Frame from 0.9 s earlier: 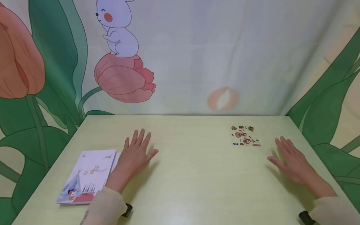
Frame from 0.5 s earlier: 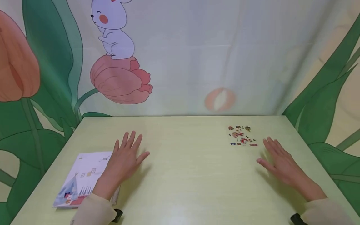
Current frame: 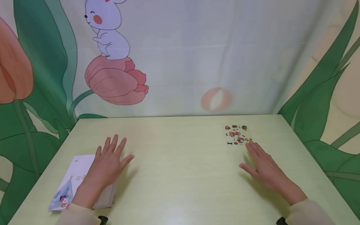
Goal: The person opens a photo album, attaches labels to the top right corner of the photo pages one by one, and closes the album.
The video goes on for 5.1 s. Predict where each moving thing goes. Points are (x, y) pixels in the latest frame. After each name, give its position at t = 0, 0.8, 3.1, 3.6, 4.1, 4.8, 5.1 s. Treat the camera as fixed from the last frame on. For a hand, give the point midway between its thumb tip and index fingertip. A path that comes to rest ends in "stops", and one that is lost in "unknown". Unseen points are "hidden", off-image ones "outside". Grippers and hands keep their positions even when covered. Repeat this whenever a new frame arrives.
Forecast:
photo album: (81, 181) (81, 181) hidden (98, 183) (102, 183) (111, 183) (116, 183)
left hand: (132, 143) (105, 148) unknown
right hand: (232, 149) (207, 153) (127, 181) (123, 185) (124, 186) (132, 186) (137, 186)

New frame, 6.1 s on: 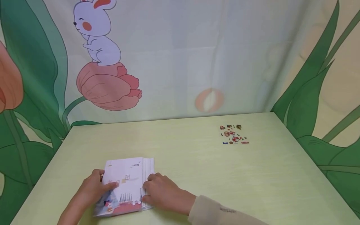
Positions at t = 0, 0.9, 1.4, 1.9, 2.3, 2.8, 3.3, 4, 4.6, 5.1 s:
photo album: (124, 186) (138, 181) (142, 179) (148, 177) (153, 177) (161, 176) (168, 174) (177, 173) (181, 173) (181, 173)
left hand: (114, 171) (126, 164) (132, 163) (137, 162) (142, 161) (147, 160) (154, 159) (162, 158) (166, 158) (166, 160)
right hand: (145, 188) (154, 184) (158, 180) (163, 178) (167, 177) (173, 176) (181, 175) (188, 175) (192, 174) (192, 174)

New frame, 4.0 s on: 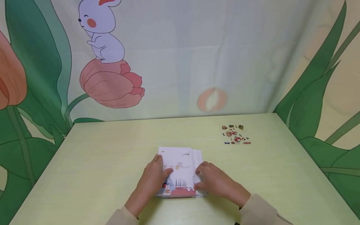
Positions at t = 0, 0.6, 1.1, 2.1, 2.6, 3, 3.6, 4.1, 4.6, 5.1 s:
left hand: (164, 157) (167, 157) (168, 158) (184, 175) (182, 175) (182, 175) (180, 168) (170, 160) (154, 157) (143, 159)
right hand: (190, 174) (193, 174) (194, 174) (192, 160) (190, 157) (190, 155) (188, 160) stops

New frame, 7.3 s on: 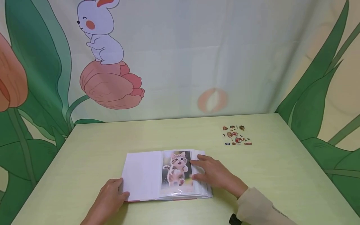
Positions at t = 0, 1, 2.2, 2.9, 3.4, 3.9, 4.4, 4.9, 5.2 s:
clear sticker sheet: (236, 135) (236, 135) (236, 135) (236, 135) (236, 135) (236, 135) (236, 136) (237, 142) (237, 149)
small cartoon sticker: (225, 128) (225, 128) (225, 128) (225, 128) (225, 128) (225, 128) (225, 128) (225, 135) (225, 141)
left hand: (127, 177) (129, 181) (143, 172) (169, 162) (186, 156) (193, 154) (200, 155) (202, 157) (204, 159)

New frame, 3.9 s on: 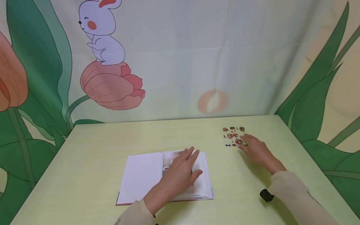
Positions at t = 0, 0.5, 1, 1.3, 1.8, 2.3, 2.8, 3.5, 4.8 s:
clear sticker sheet: (236, 136) (236, 137) (237, 143) (237, 150) (241, 159) (242, 164) (243, 167) (242, 168) hidden
small cartoon sticker: (226, 129) (226, 129) (226, 136) (226, 142) (228, 151) (229, 154) (230, 158) stops
left hand: (193, 155) (201, 156) (202, 158) (205, 159) (209, 163) (214, 164) (216, 165) (218, 165) unknown
right hand: (229, 138) (228, 141) (230, 149) (231, 155) (234, 166) (235, 170) (235, 174) (231, 159) (219, 155)

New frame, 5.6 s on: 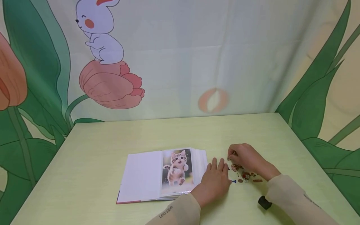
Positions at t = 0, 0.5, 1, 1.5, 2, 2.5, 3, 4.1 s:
clear sticker sheet: hidden (242, 170) (241, 177) (237, 174) stops
small cartoon sticker: (229, 157) (230, 156) (230, 158) (229, 154) (222, 150) (210, 148) (199, 149) (187, 151)
right hand: (220, 152) (221, 151) (221, 152) (220, 150) (214, 146) (203, 144) (192, 144) (179, 146)

